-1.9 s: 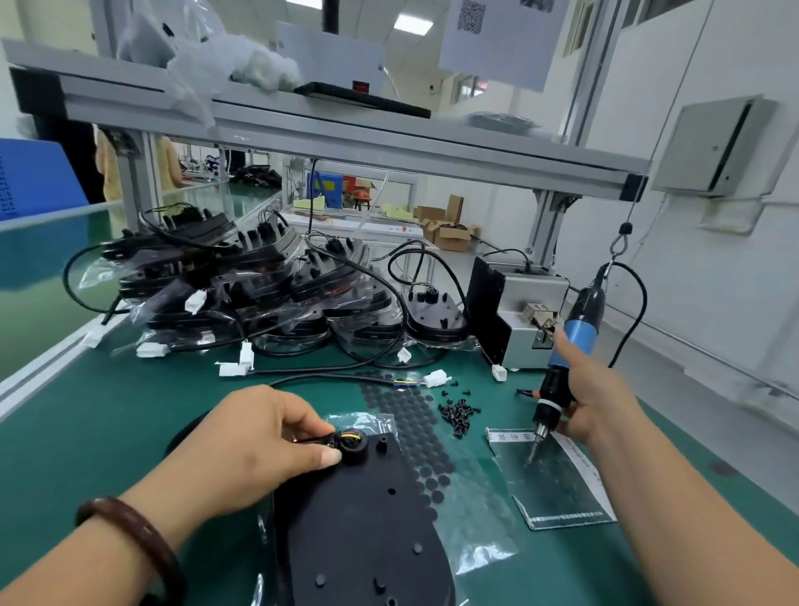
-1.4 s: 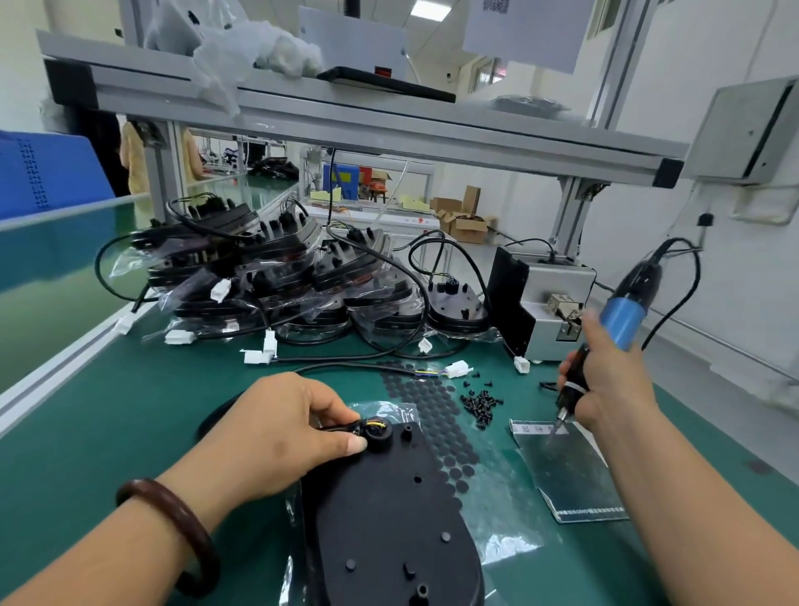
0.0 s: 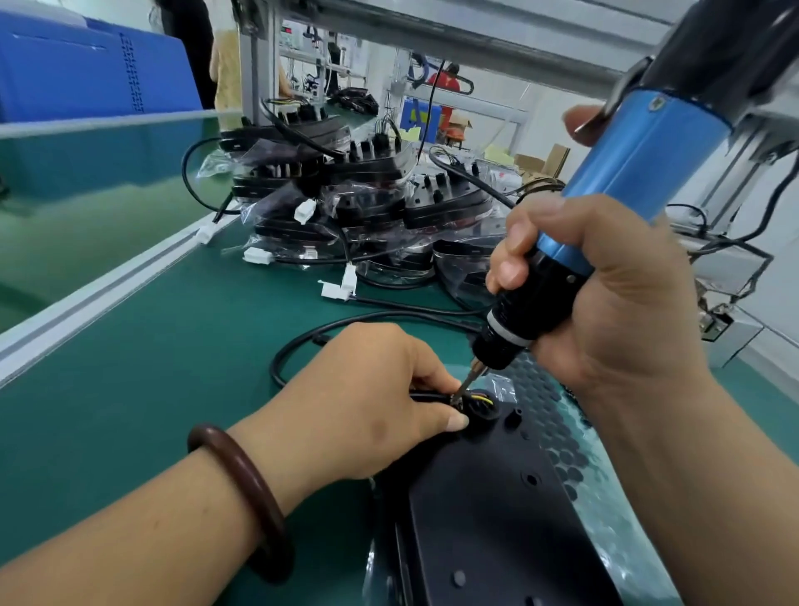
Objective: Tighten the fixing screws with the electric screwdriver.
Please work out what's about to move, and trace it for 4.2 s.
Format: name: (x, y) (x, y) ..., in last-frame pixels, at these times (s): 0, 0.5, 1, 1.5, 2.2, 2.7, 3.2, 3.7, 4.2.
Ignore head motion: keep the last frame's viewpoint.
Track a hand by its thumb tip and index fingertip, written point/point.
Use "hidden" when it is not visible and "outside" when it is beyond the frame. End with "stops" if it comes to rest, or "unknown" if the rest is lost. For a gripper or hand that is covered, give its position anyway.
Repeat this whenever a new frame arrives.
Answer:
blue and black electric screwdriver: (630, 172) (633, 174) (600, 157) (594, 158) (597, 154) (617, 151) (604, 156) (541, 155) (522, 155)
left hand: (473, 418)/(464, 395) (472, 418)/(462, 386) (474, 418)/(464, 388) (475, 421)/(467, 393) (476, 425)/(470, 409) (476, 422)/(477, 399) (472, 421)/(465, 407) (472, 421)/(467, 407) (468, 422)/(463, 413)
right hand: (529, 223)/(532, 205) (531, 223)/(542, 221) (489, 221)/(499, 179) (484, 219)/(481, 158) (485, 221)/(504, 189) (495, 213)/(519, 177) (490, 220)/(507, 191) (440, 230)/(435, 147) (428, 247)/(427, 147)

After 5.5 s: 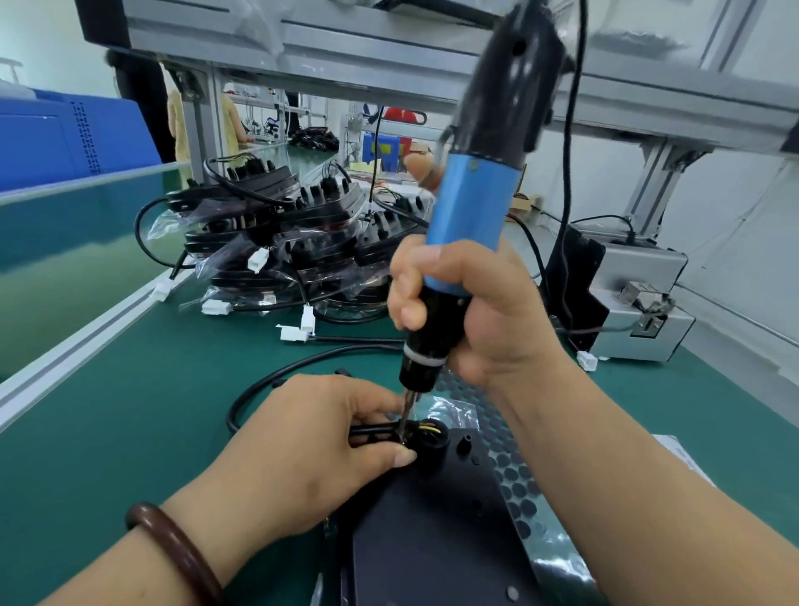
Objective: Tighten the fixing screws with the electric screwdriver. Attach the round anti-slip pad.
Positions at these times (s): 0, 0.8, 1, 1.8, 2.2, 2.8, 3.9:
blue and black electric screwdriver: (471, 210) (681, 338) (690, 340) (673, 345) (699, 338) (714, 354) (714, 354)
black base with cable: (427, 535) (429, 549) (429, 546) (427, 542) (428, 542) (419, 510) (419, 510)
clear sheet of round black pads: (517, 487) (517, 487) (517, 487) (517, 487) (517, 487) (509, 458) (514, 462)
left hand: (421, 457)/(428, 395) (416, 456)/(422, 420) (417, 458)/(418, 422) (424, 445)/(430, 408) (418, 443)/(429, 400) (400, 357)/(401, 356) (434, 360)/(428, 321)
right hand: (405, 272)/(406, 250) (638, 308)/(647, 312) (651, 310)/(657, 314) (680, 312)/(693, 365) (669, 304)/(681, 326) (441, 378)/(485, 393) (438, 351)/(441, 334)

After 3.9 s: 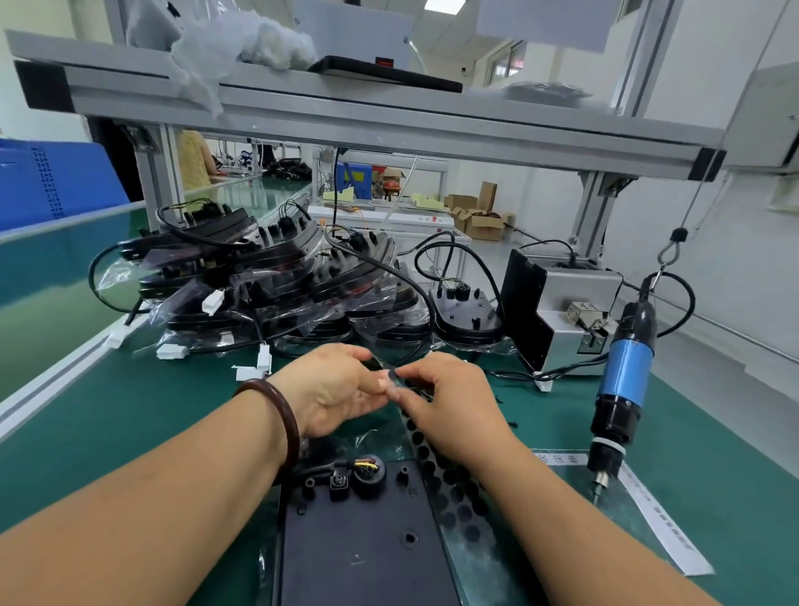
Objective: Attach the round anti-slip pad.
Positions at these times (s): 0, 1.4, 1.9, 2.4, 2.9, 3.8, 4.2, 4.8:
clear sheet of round black pads: (454, 490) (449, 467) (448, 463) (437, 449) (440, 461) stops
round anti-slip pad: hidden hidden hidden (434, 343) (430, 343) (408, 351) (407, 352) (407, 468)
left hand: (383, 393)/(379, 353) (408, 371)/(386, 336) (418, 367)/(404, 328) (409, 359)/(394, 323) (403, 363)/(421, 338) (383, 358)/(393, 332) (373, 366)/(385, 333) (336, 444)/(358, 415)
right hand: (386, 383)/(390, 367) (413, 360)/(407, 367) (423, 353)/(419, 370) (442, 343)/(433, 356) (433, 342)/(425, 357) (410, 350)/(408, 356) (409, 350)/(410, 363) (407, 471)/(435, 483)

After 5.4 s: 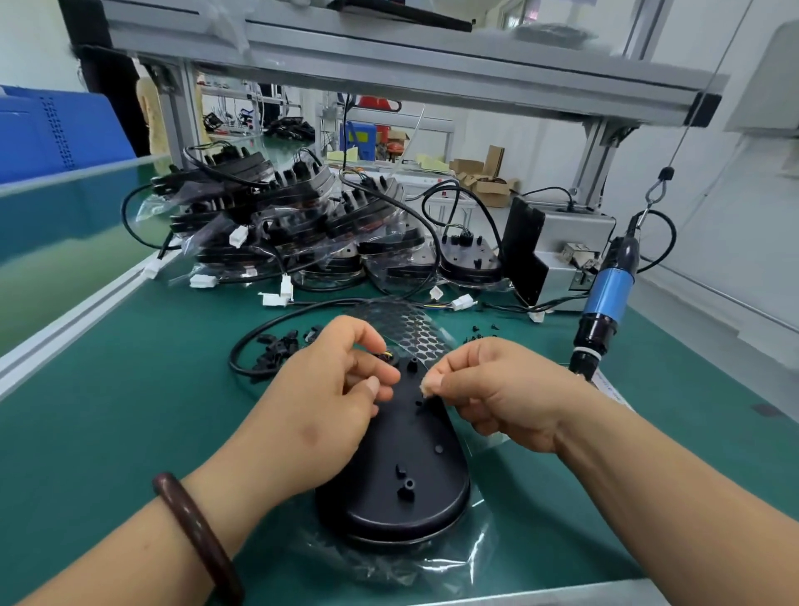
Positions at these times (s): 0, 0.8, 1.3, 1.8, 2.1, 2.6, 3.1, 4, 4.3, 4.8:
clear sheet of round black pads: (418, 340) (418, 340) (418, 340) (418, 340) (418, 340) (418, 340) (418, 340) (442, 358) (474, 356) (488, 351)
left hand: (368, 380)/(387, 359) (379, 388)/(387, 373) (377, 389)/(387, 379) (409, 399)/(411, 399) (408, 401)/(407, 404) (408, 418)/(417, 404) (373, 372)/(384, 355) (371, 291)/(376, 300) (464, 336)/(436, 323) (470, 368)/(473, 345)
right hand: (424, 392)/(434, 399) (425, 398)/(432, 405) (420, 398)/(428, 407) (420, 395)/(439, 412) (458, 339)/(461, 371) (465, 327)/(473, 354) (439, 307)/(424, 310) (426, 229)/(435, 249) (434, 209)/(444, 225) (434, 196)/(440, 214)

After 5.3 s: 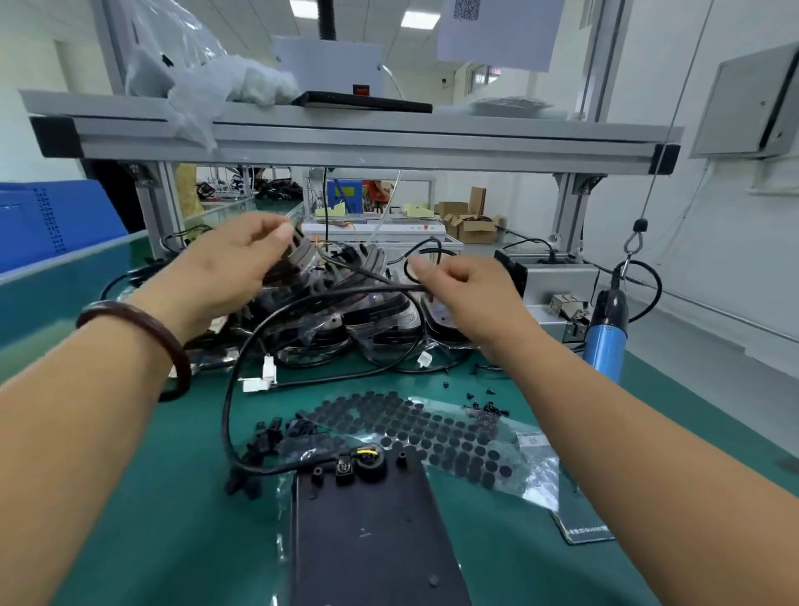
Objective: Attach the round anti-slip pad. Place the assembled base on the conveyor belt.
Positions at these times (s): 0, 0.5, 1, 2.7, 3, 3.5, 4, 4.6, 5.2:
left hand: (292, 227)/(303, 232) (392, 368)/(457, 262) (300, 388)/(314, 388) unknown
right hand: (412, 258)/(443, 302) (461, 411)/(479, 402) (431, 446)/(427, 401) outside outside outside outside (338, 262)/(340, 268) (348, 269)/(363, 289)

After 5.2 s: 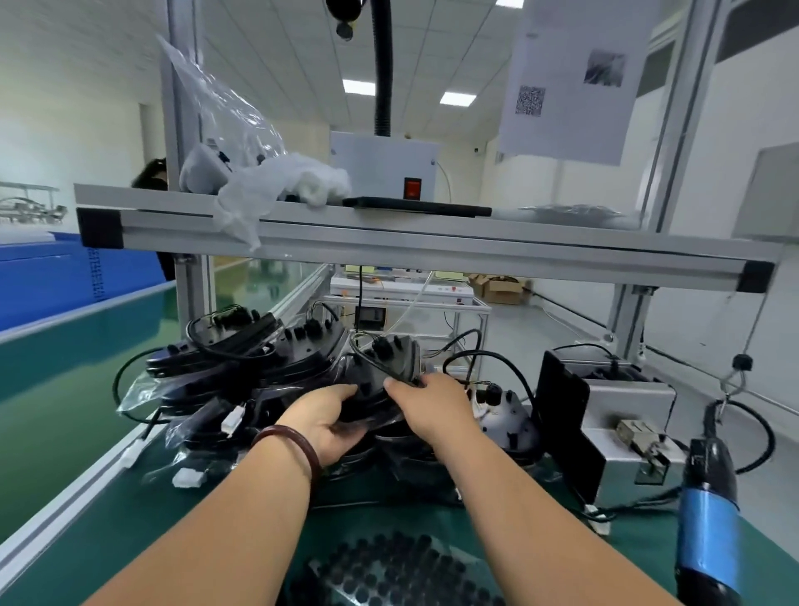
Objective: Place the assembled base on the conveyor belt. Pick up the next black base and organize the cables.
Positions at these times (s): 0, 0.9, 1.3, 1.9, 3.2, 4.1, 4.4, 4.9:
black base with cable: (378, 381) (383, 509) outside outside outside outside outside outside
left hand: (360, 391)/(369, 395) (366, 537)/(332, 456) unknown
right hand: (383, 375)/(398, 397) (510, 390)/(493, 375) (475, 301)/(464, 260) (398, 318)/(396, 282) (437, 366)/(445, 386) (581, 361)/(571, 397) (593, 368)/(575, 400) (524, 430)/(514, 453)

